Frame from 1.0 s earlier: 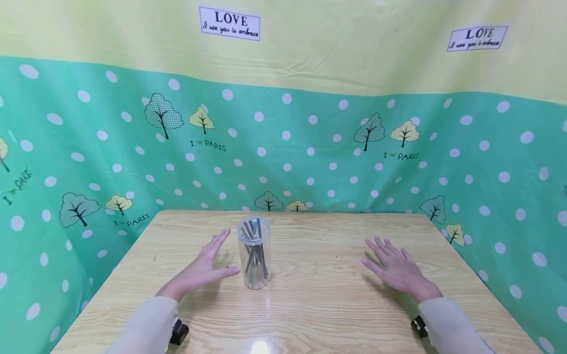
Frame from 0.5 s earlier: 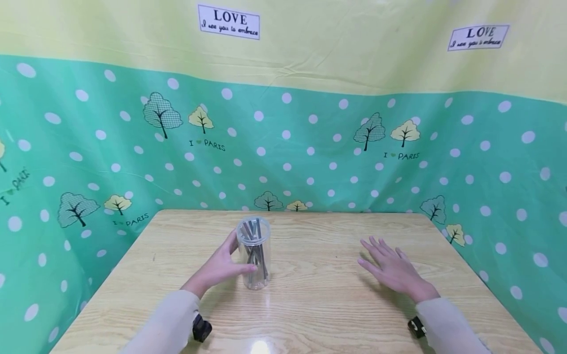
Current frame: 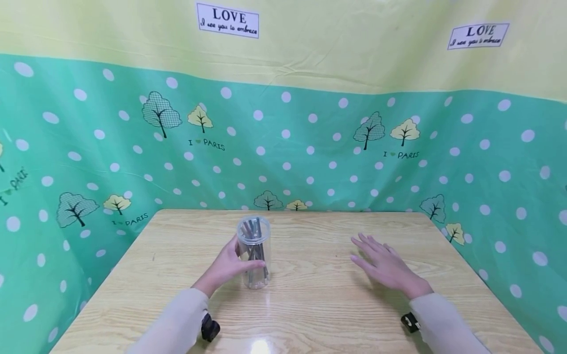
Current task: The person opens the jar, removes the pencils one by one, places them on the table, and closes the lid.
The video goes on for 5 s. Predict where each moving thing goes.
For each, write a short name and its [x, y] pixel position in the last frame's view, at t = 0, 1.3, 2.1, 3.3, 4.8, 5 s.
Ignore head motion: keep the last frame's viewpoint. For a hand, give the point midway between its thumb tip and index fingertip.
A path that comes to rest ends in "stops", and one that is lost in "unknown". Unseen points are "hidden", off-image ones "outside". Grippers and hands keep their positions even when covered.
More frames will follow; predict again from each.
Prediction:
right hand: [352, 249] [284, 231] [249, 231] [244, 227] [248, 231] [249, 230]

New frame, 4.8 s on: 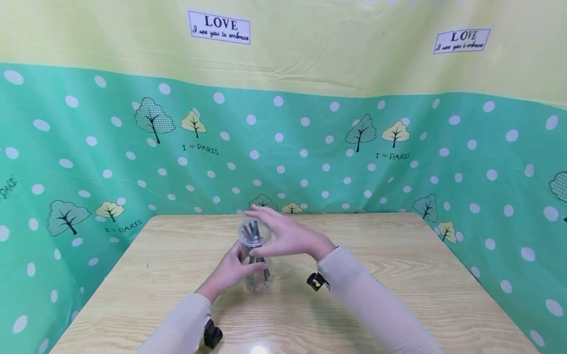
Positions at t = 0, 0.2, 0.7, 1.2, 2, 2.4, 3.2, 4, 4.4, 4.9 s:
clear round plastic lid: [254, 232] [254, 231] [255, 231] [254, 231] [254, 231] [254, 231] [258, 229] [276, 246] [285, 259] [283, 283]
right hand: [243, 234] [244, 233] [245, 235] [249, 234] [242, 231] [243, 231] [249, 228] [266, 245] [274, 259] [274, 284]

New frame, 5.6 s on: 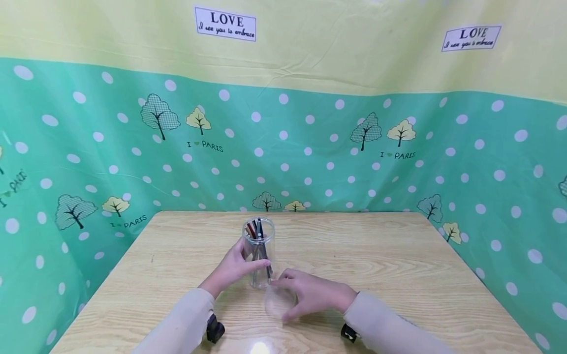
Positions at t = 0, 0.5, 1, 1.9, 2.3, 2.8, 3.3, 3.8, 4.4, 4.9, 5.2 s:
black striped pencil: hidden hidden hidden hidden hidden hidden hidden [258, 258] [263, 242] [268, 225] [276, 211]
right hand: [272, 304] [272, 307] [273, 297] [275, 254] [267, 241] [255, 238] [256, 241] [258, 237] [264, 216] [274, 195] [283, 184]

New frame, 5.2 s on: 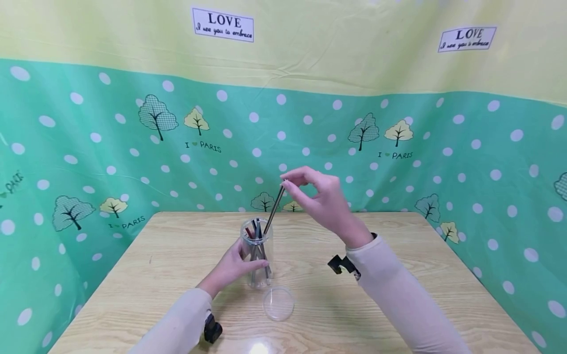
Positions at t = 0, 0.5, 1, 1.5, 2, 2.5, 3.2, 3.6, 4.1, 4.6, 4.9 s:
black striped pencil: [274, 211] [286, 198] [294, 211] [299, 225] [304, 246] [307, 268] [311, 278] stops
right hand: [280, 184] [296, 171] [298, 173] [299, 182] [298, 205] [299, 228] [305, 246] [304, 249] [303, 251] [303, 248] [305, 243]

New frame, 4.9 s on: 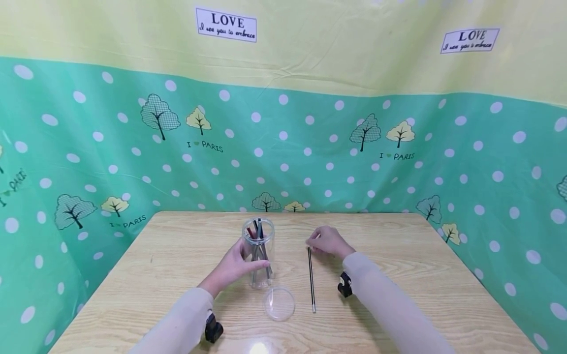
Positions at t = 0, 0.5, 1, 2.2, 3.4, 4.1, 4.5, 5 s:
black pencil: hidden hidden hidden hidden [258, 259] [261, 239] [266, 226] [276, 213]
right hand: [306, 244] [301, 234] [291, 223] [253, 241] [253, 241] [261, 216] [270, 201] [283, 186]

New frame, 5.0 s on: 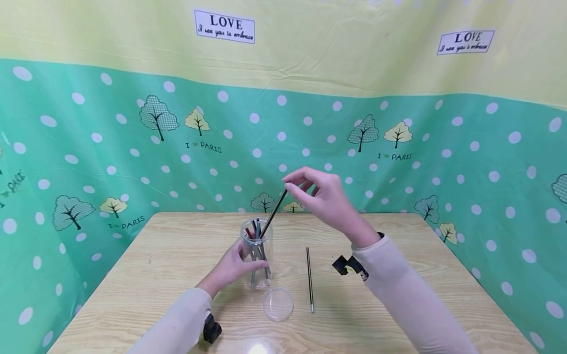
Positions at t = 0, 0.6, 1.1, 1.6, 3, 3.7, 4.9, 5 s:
black pencil: [274, 213] [289, 203] [296, 207] [306, 218] [317, 273] [315, 281] stops
right hand: [282, 187] [302, 172] [305, 175] [309, 181] [310, 233] [309, 249] stops

